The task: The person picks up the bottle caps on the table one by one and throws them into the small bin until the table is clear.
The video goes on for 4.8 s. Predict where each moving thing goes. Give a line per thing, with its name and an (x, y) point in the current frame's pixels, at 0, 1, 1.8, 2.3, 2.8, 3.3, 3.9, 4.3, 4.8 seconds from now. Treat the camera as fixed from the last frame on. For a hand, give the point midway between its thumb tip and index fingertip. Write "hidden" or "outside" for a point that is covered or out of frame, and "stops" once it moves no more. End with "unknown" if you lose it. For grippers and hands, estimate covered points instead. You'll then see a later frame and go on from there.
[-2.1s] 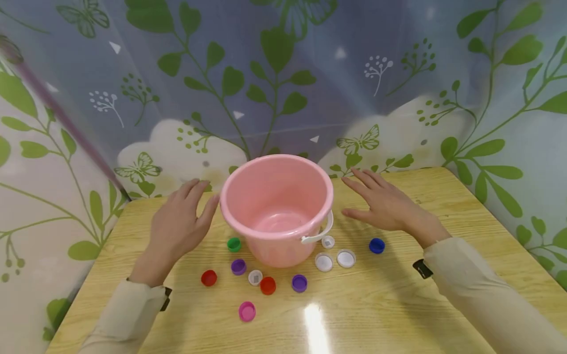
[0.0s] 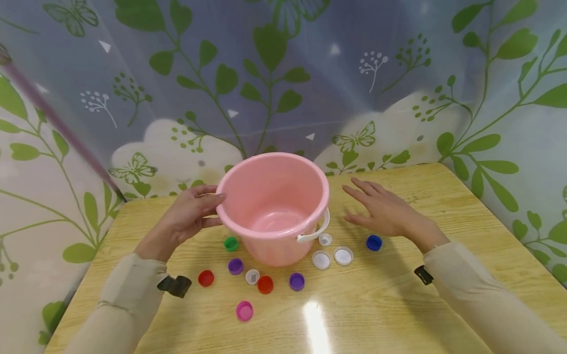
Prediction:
blue bottle cap: (374, 243) (374, 241) (373, 243) (374, 242) (374, 216) (355, 167) (305, 153) (285, 166) (272, 181)
right hand: (342, 200) (360, 239) (362, 243) (363, 241) (364, 215) (348, 166) (301, 158) (281, 169) (265, 183)

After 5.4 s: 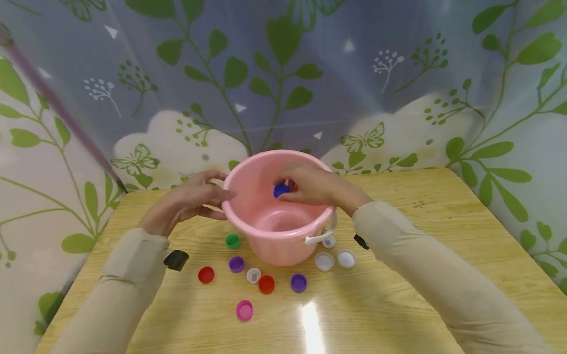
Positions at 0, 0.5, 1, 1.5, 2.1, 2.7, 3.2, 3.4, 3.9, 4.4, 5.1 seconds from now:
blue bottle cap: (281, 191) (286, 196) (287, 198) (290, 219) stops
large white bottle cap: (346, 260) (346, 260) (346, 260) (346, 260) (346, 260) (346, 260) (346, 260) (346, 260) (348, 258) (350, 258) (363, 206)
right hand: (277, 195) (281, 199) (283, 201) (280, 194) (286, 160) (342, 161) (344, 216) (340, 237) (339, 258) (341, 257) (353, 204)

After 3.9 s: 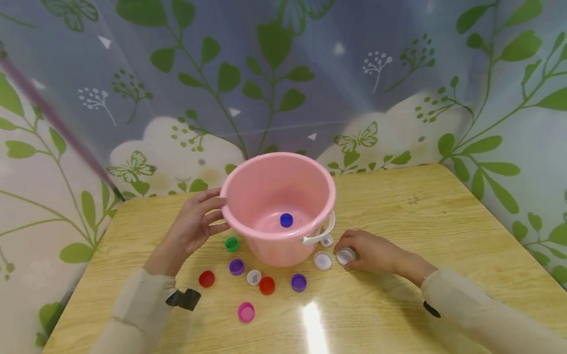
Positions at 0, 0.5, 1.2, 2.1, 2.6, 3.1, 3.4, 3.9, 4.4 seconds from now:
large white bottle cap: (346, 256) (347, 256) (357, 204) (309, 157) (288, 175) (284, 184) (286, 188) (289, 191) (289, 192)
right hand: (337, 256) (338, 255) (348, 203) (303, 161) (283, 175) (280, 184) (281, 188) (283, 192) (285, 191)

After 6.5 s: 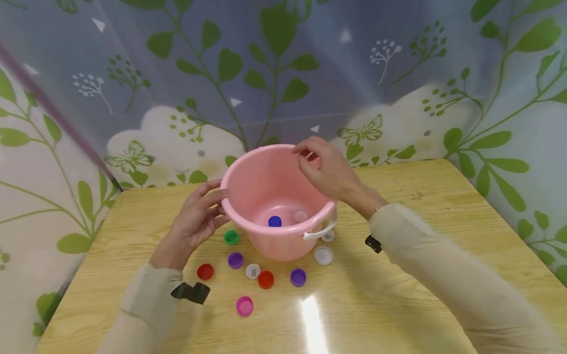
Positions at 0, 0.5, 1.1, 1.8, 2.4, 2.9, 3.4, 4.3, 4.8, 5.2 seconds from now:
small white bottle cap: (328, 235) (328, 235) (329, 236) (333, 233) (360, 184) (328, 146) (294, 150) (287, 171) (290, 174) (284, 207)
right hand: (295, 158) (343, 176) (322, 233) (325, 233) (349, 185) (321, 148) (289, 155) (282, 174) (284, 178) (286, 177)

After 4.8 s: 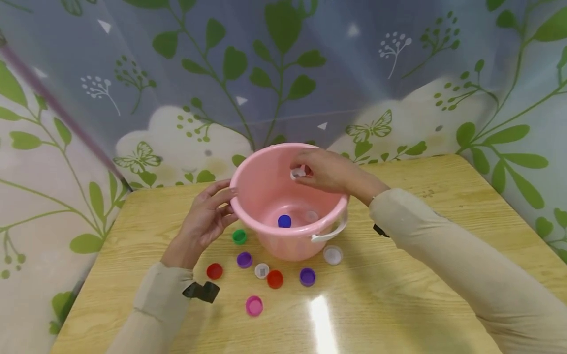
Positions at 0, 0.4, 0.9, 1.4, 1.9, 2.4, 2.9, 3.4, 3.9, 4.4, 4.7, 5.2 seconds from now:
small white bottle cap: (298, 173) (289, 208) stops
large white bottle cap: (332, 256) (332, 256) (332, 256) (332, 256) (332, 256) (332, 256) (333, 255) (337, 255) (365, 230) (373, 169) (351, 150) (312, 165)
right hand: (292, 177) (293, 176) (294, 169) (308, 141) (345, 162) (342, 228) (324, 248) (326, 248) (357, 226) (365, 168) (344, 151) (308, 168)

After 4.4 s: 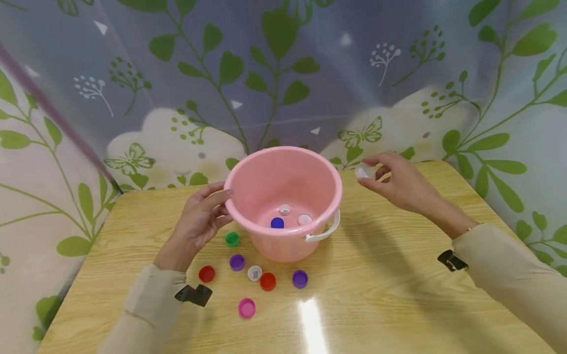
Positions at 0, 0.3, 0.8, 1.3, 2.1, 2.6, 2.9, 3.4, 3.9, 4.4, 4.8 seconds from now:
large white bottle cap: (364, 172) (344, 154) (306, 168) (294, 183) (293, 192) (294, 204) (294, 211) stops
right hand: (357, 172) (337, 155) (302, 171) (290, 185) (290, 193) (289, 195) (289, 191) (306, 158) (324, 157) (322, 166) (324, 168)

